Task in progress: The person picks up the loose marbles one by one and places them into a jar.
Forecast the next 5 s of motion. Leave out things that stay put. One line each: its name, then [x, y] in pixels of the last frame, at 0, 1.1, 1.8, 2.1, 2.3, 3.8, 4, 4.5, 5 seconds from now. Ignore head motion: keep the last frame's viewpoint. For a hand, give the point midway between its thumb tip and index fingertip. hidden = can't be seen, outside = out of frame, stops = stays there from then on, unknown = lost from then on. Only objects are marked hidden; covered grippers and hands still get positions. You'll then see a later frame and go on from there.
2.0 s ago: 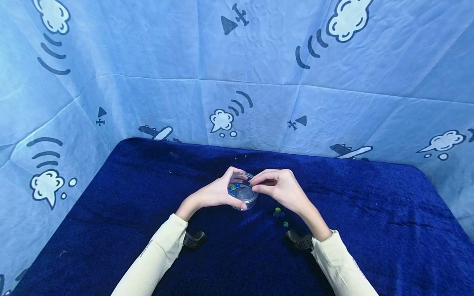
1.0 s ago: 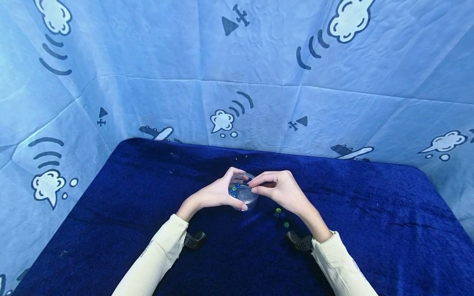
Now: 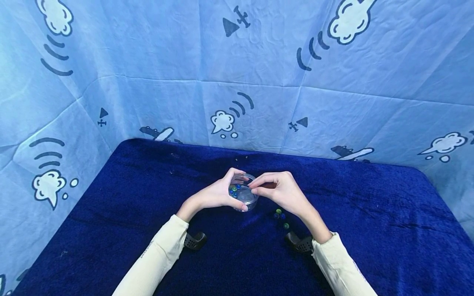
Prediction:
right hand: [260, 189] [262, 187] [264, 185] [268, 181] [269, 181] [279, 199] [282, 202] [286, 208] [286, 210]

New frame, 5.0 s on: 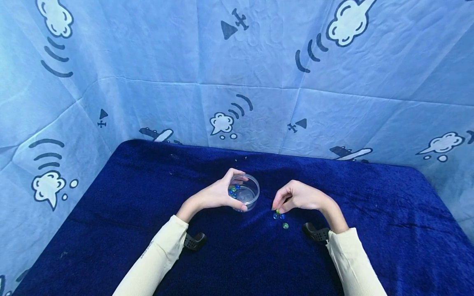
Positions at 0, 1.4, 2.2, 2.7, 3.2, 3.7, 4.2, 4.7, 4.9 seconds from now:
yellow-green glass marble: [278, 211] [271, 203] [262, 188] [257, 186] [247, 203] stops
right hand: [286, 211] [280, 202] [272, 187] [268, 186] stops

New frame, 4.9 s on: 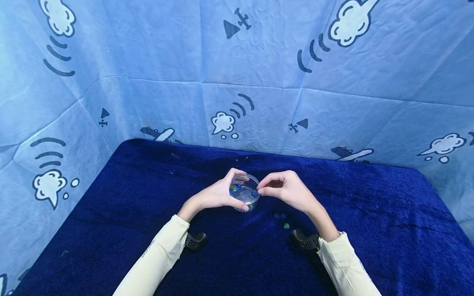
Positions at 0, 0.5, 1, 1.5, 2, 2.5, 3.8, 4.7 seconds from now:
light blue glass marble: [276, 216] [276, 216] [276, 216] [276, 216] [276, 216] [277, 216] [268, 201] [260, 180]
right hand: [267, 190] [272, 192] [276, 196] [281, 203] [284, 210] [285, 216] [278, 200] [271, 180]

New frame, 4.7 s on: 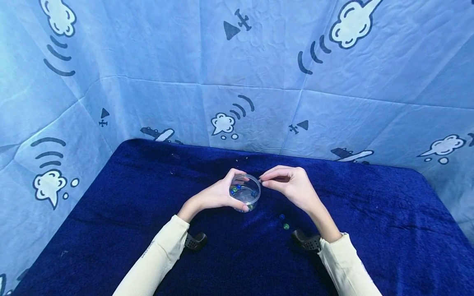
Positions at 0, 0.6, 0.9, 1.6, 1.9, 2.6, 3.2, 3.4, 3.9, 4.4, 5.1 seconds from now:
light blue glass marble: [260, 180] [252, 186] [250, 189] [249, 192] [249, 192] [249, 191] [244, 188] stops
right hand: [271, 181] [263, 186] [260, 189] [259, 191] [259, 192] [259, 191] [260, 191] [262, 189] [265, 187] [270, 188] [278, 199]

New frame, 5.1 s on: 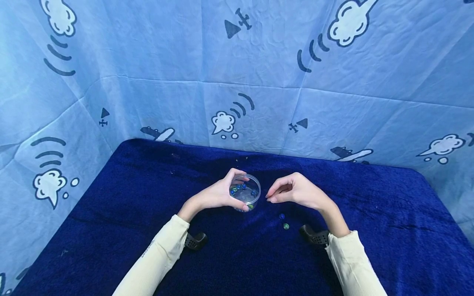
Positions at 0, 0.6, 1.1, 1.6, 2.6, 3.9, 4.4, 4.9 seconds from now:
dark blue glass marble: [282, 216] [282, 216] [282, 216] [283, 217] [271, 192] [263, 178] [252, 188] [251, 188]
right hand: [278, 198] [285, 212] [293, 217] [293, 218] [280, 191] [274, 178] [263, 186] [261, 188]

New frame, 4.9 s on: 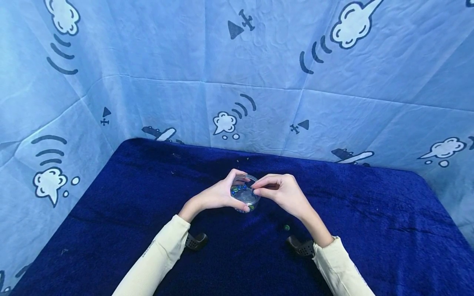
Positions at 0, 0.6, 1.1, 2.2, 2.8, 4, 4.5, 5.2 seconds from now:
green glass marble: [287, 228] [287, 228] [287, 228] [287, 228] [287, 228] [285, 227] [272, 210] [264, 187]
right hand: [262, 189] [263, 187] [267, 185] [275, 198] [292, 219] [294, 229] [282, 209] [275, 186]

